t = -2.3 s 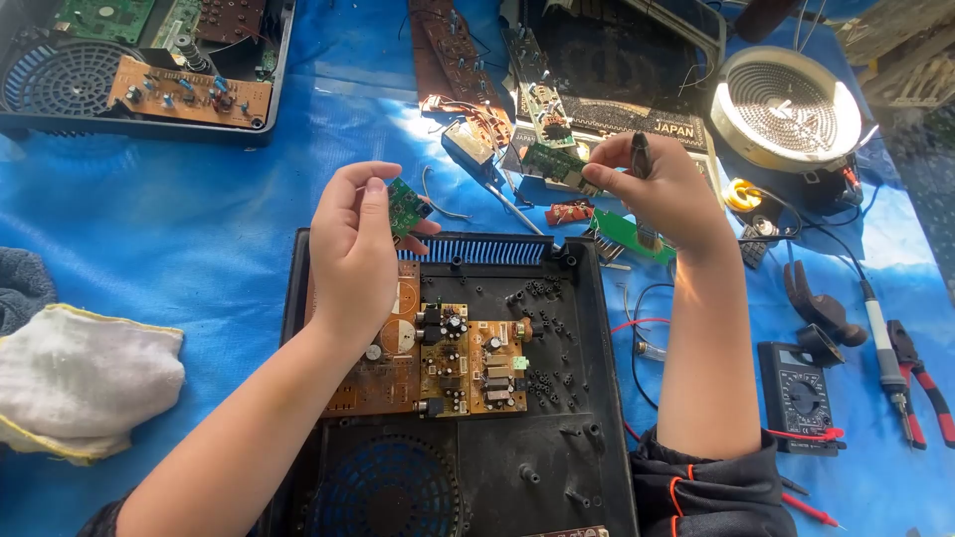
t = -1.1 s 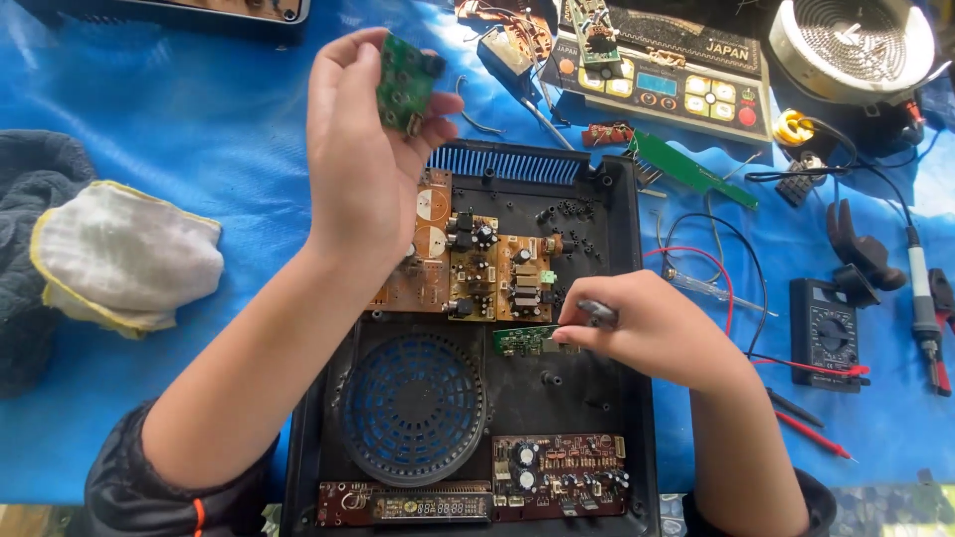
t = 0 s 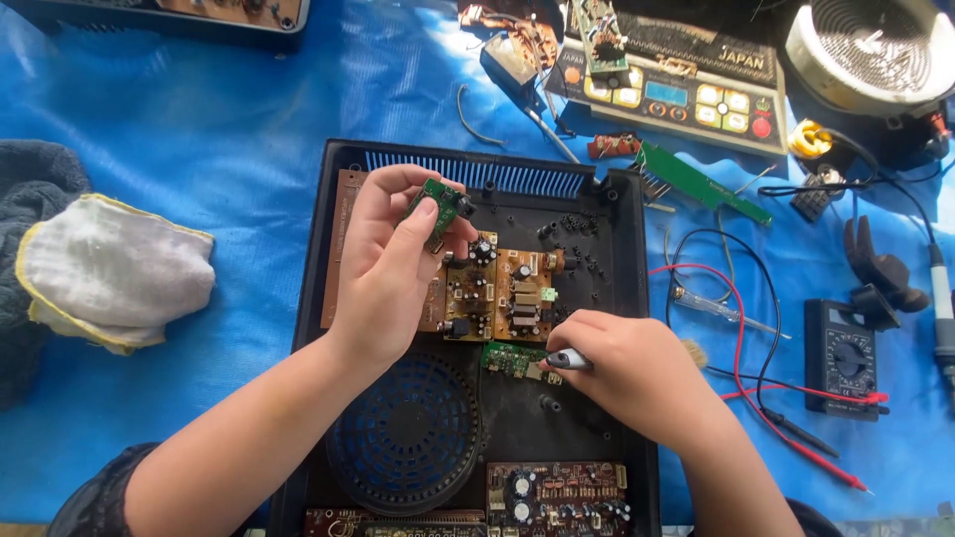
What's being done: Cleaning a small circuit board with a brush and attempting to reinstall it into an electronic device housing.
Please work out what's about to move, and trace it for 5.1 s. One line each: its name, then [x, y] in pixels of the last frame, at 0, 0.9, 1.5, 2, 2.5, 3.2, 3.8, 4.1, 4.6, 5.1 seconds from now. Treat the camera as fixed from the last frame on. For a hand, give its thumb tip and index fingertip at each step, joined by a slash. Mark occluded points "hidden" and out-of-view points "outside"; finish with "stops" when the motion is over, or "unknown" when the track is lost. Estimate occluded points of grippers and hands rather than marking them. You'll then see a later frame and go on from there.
small green circuit board with buttons: [440, 212] [497, 238] [518, 246] [529, 238] [501, 235] [293, 108] [534, 225] [540, 219] [539, 211] [535, 231]
narrow green circuit board with USB ports: [519, 362] [535, 374] stops
paintbrush with black and grey handle: [579, 359] [726, 328] [671, 287] [613, 319] [612, 300] [655, 278] [679, 303] [622, 307] [620, 309] [652, 309]
left hand: [431, 204]/[439, 185] [496, 247]/[515, 215] [501, 252]/[521, 220] [491, 256]/[523, 215] [480, 244]/[507, 200] [274, 135]/[243, 74] [511, 228]/[548, 201] [505, 239]/[551, 197] [512, 233]/[544, 177] [518, 238]/[549, 204]
right hand: [556, 367]/[562, 355] [760, 285]/[695, 308] [772, 329]/[711, 303] [667, 361]/[626, 346] [659, 354]/[618, 337] [737, 333]/[700, 304] [770, 343]/[740, 311] [672, 351]/[645, 330] [662, 362]/[647, 343] [697, 344]/[682, 345]

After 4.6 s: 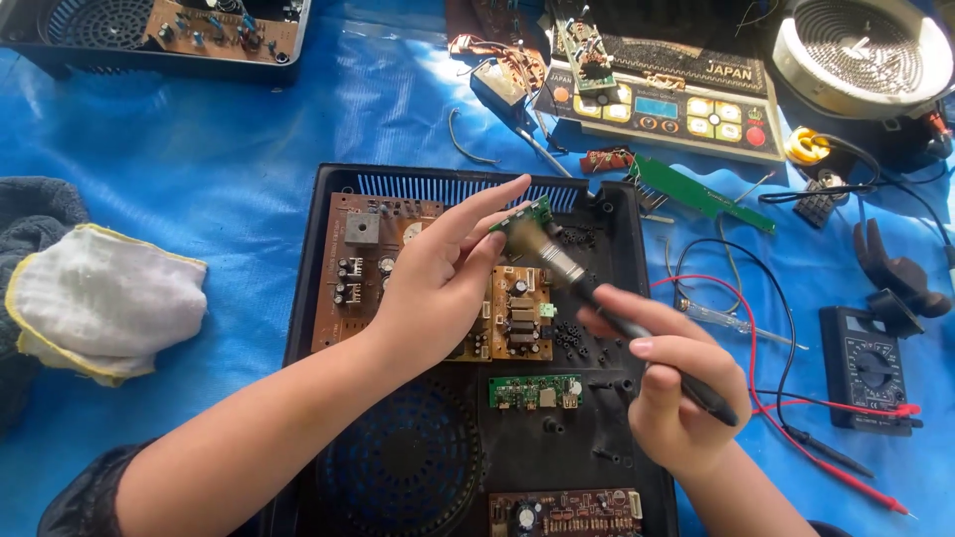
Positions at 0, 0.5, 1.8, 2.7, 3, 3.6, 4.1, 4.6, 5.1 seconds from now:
small green circuit board with buttons: [522, 219] [521, 240] [519, 231] [524, 226] [523, 220] [539, 238] [580, 327] [584, 329] [570, 307]
paintbrush with black and grey handle: [612, 316] [645, 315] [600, 325] [602, 345] [610, 338] [672, 306] [628, 341] [624, 329] [637, 326]
left hand: [497, 243]/[526, 184] [504, 249]/[534, 213] [498, 240]/[524, 202] [492, 237]/[521, 205] [493, 241]/[526, 209] [497, 248]/[539, 222] [542, 310]/[583, 317] [570, 418]/[582, 256] [562, 379]/[594, 249]
right hand: [658, 370]/[643, 351] [696, 350]/[680, 352] [617, 384]/[588, 377] [645, 397]/[620, 383] [640, 389]/[617, 380] [655, 330]/[662, 310] [604, 335]/[595, 306] [600, 345]/[603, 321] [642, 371]/[622, 313]

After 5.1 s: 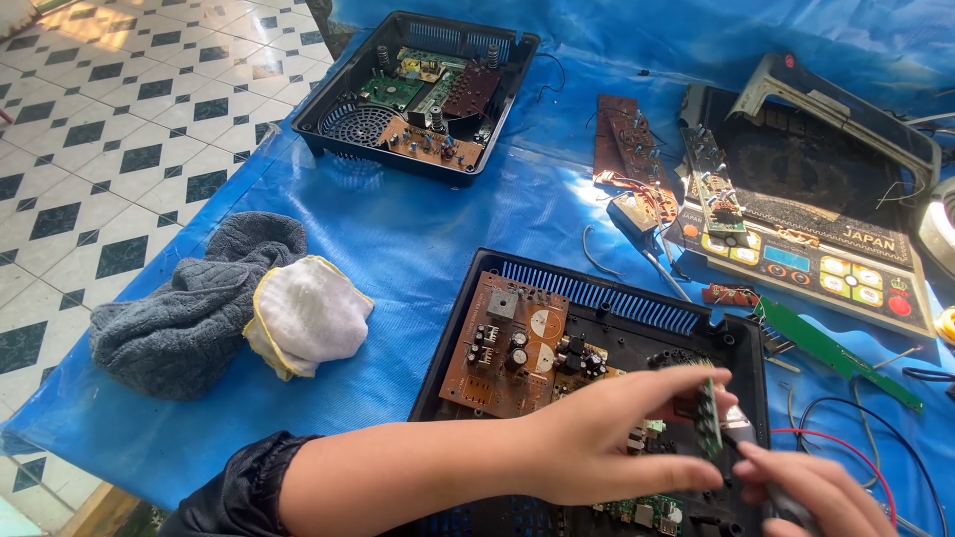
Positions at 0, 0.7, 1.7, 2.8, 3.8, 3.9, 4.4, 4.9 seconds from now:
small green circuit board with buttons: [710, 418] [677, 373] [662, 367] [661, 364] [664, 359] stops
paintbrush with black and grey handle: [758, 470] [833, 480] [818, 469] [816, 456] [812, 467] [819, 454] [799, 469] [811, 470]
left hand: [702, 480]/[735, 373] [653, 376]/[702, 350] [640, 356]/[699, 348] [644, 355]/[705, 350] [654, 367]/[681, 329] [654, 368]/[696, 336] [645, 353]/[699, 343] [662, 377]/[694, 335]
right hand: [761, 522]/[741, 451] outside/[916, 475] [939, 503]/[893, 479] [904, 486]/[864, 470] [914, 501]/[864, 475] [910, 491]/[863, 472] [900, 516]/[855, 500] [912, 526]/[861, 504]

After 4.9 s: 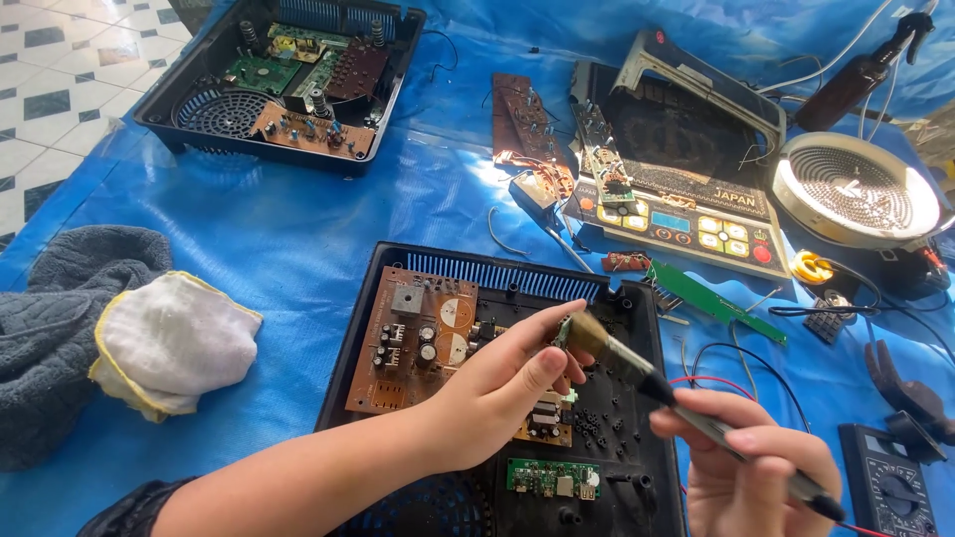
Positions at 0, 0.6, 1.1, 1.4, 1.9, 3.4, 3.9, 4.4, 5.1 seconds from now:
small green circuit board with buttons: [563, 334] [570, 364] [567, 362] [571, 347] [583, 367] [541, 325] [530, 306] [534, 310] [538, 330]
paintbrush with black and grey handle: [694, 416] [687, 428] [681, 440] [754, 447] [659, 375] [629, 323] [623, 315] [642, 286] [599, 333]
left hand: [556, 353]/[586, 305] [576, 395]/[577, 320] [559, 391]/[577, 325] [526, 361]/[582, 313] [560, 371]/[603, 322] [513, 321]/[500, 333] [515, 319]/[510, 311] [520, 303]/[526, 299] [510, 310]/[541, 299]
right hand: [773, 451]/[735, 439] [767, 458]/[726, 441] [740, 467]/[713, 435] [877, 503]/[847, 453] [599, 365]/[601, 324] [583, 326]/[560, 323] [592, 308]/[558, 306] [559, 310]/[551, 305] [555, 358]/[560, 343]

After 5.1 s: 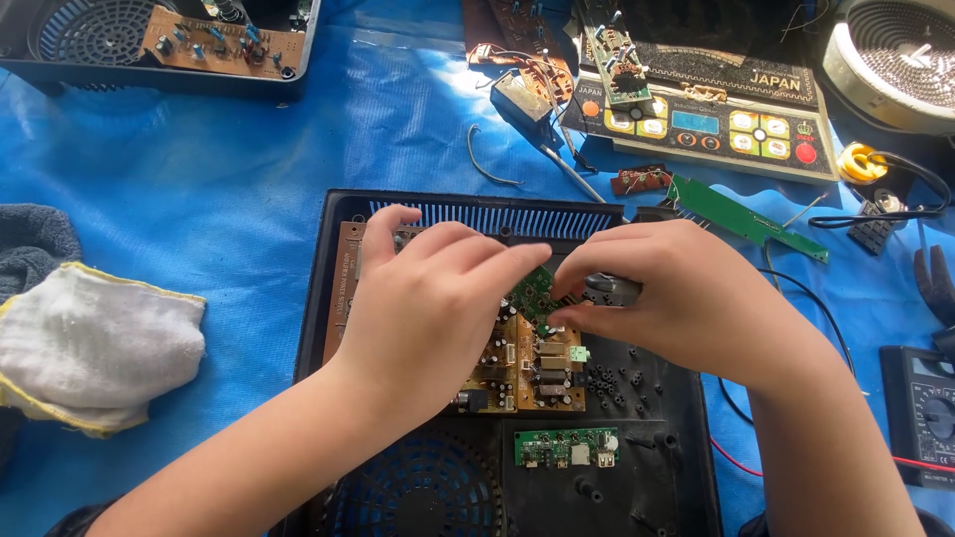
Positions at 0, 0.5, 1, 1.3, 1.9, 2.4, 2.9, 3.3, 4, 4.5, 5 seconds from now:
small green circuit board with buttons: [534, 295] [529, 266] [531, 268] [534, 274] [535, 272] [535, 273] [532, 274] [538, 274] [532, 275] [523, 263] [488, 250]
paintbrush with black and grey handle: [612, 291] [595, 291] [655, 284] [652, 287] [652, 288] [649, 287] [648, 285] [653, 286] [652, 284] [640, 264] [610, 250]
left hand: [496, 275]/[536, 258] [518, 261]/[525, 233] [501, 282]/[504, 271] [511, 298]/[495, 302] [497, 311]/[502, 302] [479, 293]/[497, 285] [465, 286]/[475, 278] [463, 286]/[466, 289] [467, 289]/[466, 290] [456, 269]/[462, 271] [448, 237]/[467, 236]
right hand: [558, 326]/[564, 306] [542, 322]/[544, 287] [566, 300]/[579, 290] [561, 304]/[568, 303] [572, 305]/[589, 306] [570, 304]/[585, 303] [574, 303]/[571, 304] [569, 304]/[566, 297] [573, 301]/[583, 298] [566, 269]/[564, 262] [549, 252]/[549, 263]

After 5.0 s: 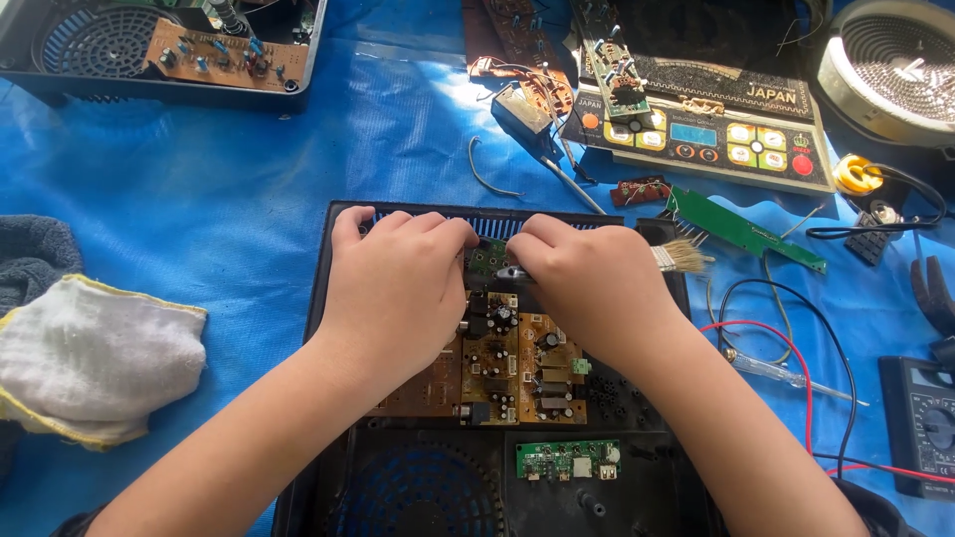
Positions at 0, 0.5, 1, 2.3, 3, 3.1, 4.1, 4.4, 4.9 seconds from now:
small green circuit board with buttons: [488, 264] [485, 271] [490, 272] [485, 279] hidden hidden [501, 344] stops
narrow green circuit board with USB ports: [569, 461] [569, 461] [569, 461] [569, 461] [569, 461] [569, 461] [614, 350] [584, 346] [569, 343]
paintbrush with black and grey handle: [609, 264] [594, 267] [601, 268] [601, 269] [694, 418] [689, 410] [728, 425] [682, 423] [792, 406]
left hand: [449, 251]/[467, 250] [472, 254]/[477, 256] [458, 256]/[477, 250] [462, 265]/[480, 263] [501, 317]/[532, 318] [522, 353]/[541, 372] [638, 449]/[667, 328] [569, 360]/[618, 299] [606, 372]/[629, 382]
right hand: [548, 265]/[549, 277] [545, 268]/[522, 269] [543, 266]/[525, 260] [527, 277]/[509, 254] [642, 401]/[635, 377] [635, 410]/[631, 390] [635, 407]/[657, 406] [589, 408]/[616, 410] [842, 386]/[777, 353]

